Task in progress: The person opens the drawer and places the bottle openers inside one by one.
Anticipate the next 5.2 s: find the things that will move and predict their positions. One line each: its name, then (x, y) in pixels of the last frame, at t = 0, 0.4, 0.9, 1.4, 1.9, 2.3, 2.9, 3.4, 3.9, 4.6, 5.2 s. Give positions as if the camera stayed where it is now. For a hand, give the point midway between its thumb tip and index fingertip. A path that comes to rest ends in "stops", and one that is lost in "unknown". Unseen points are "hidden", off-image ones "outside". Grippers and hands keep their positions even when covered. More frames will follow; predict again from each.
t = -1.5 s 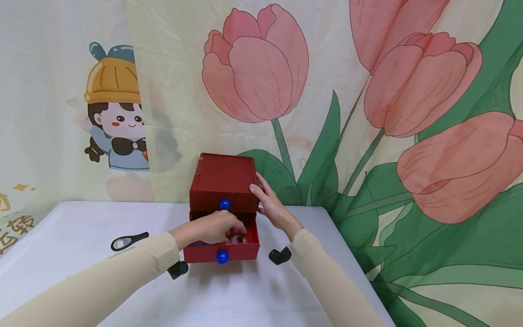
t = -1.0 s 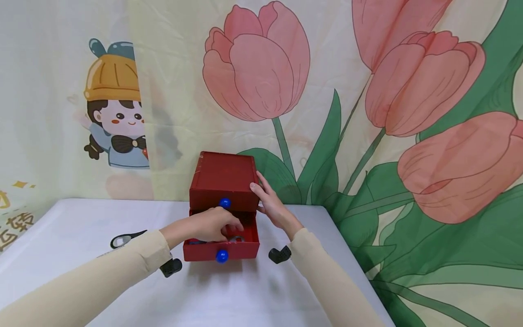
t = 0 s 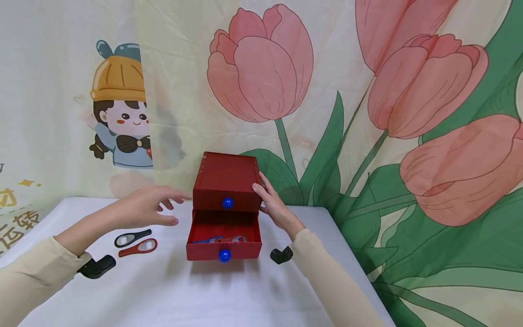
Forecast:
left hand: (183, 212) (160, 216) (146, 234) (139, 244) (139, 249) (140, 249) (142, 251) (147, 252) (162, 263) (205, 274) (224, 256)

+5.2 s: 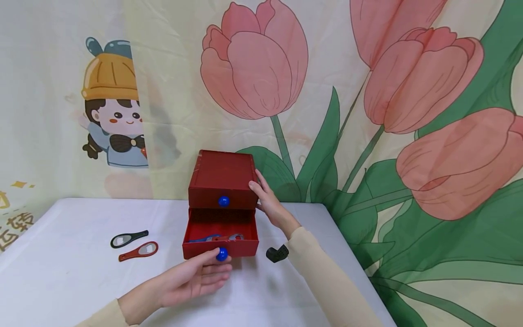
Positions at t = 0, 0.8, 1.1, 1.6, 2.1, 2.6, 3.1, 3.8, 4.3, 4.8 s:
red middle drawer with blue knob: (221, 243) (221, 240) (222, 239) (221, 234) (221, 230) (222, 226) (222, 221) stops
left hand: (220, 255) (221, 249) (221, 249) (221, 242) (220, 236) (222, 231) (221, 223) (221, 220) (221, 223) (216, 234)

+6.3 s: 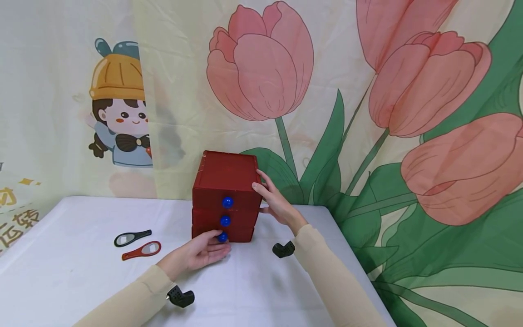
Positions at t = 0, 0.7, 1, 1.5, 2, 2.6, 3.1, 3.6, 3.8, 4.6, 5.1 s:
red bottom drawer with blue knob: (223, 234) (223, 235) (223, 236) (223, 240) (223, 244) (222, 250) (222, 255) (221, 259) stops
left hand: (221, 237) (222, 238) (223, 241) (222, 247) (222, 254) (221, 262) (220, 270) (219, 278) (219, 279) (212, 285) (184, 285)

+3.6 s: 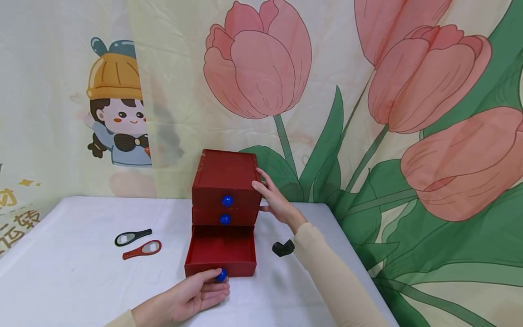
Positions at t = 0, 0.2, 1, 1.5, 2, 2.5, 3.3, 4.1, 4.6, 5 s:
red oval-headed bottle opener: (144, 249) (144, 249) (144, 249) (144, 249) (144, 249) (144, 249) (144, 249) (147, 250) (148, 250) (157, 245)
left hand: (219, 276) (218, 278) (212, 284) (184, 284) (163, 257) (154, 247) (146, 250) (147, 253) (148, 254) (157, 249)

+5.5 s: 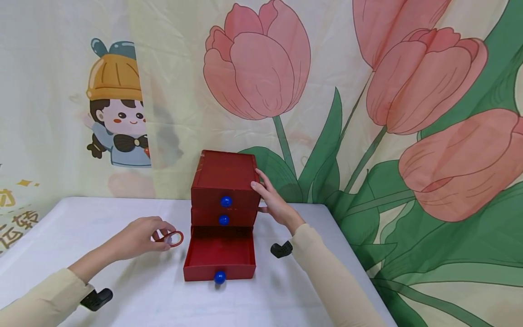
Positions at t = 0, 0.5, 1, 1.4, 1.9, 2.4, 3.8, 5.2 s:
red oval-headed bottle opener: (169, 239) (187, 238) (206, 241) (218, 247) (230, 252) (234, 253) (233, 258) (233, 258)
left hand: (170, 243) (190, 242) (208, 245) (220, 249) (232, 253) (237, 254) (222, 251) (153, 226)

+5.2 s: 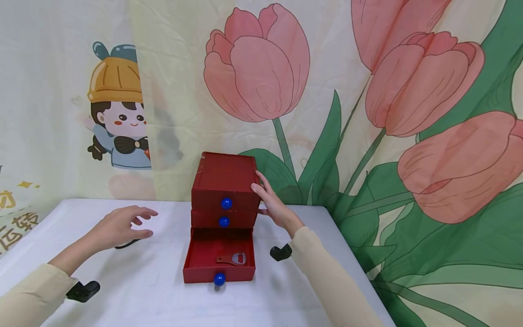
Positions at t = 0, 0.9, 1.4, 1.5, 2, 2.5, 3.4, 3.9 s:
black bottle opener: (129, 243) (129, 243) (129, 243) (132, 238) (133, 239) (135, 240) (156, 236) (174, 235)
left hand: (153, 228) (132, 234) (133, 238) (133, 239) (133, 240) (134, 241) (156, 239) (175, 240)

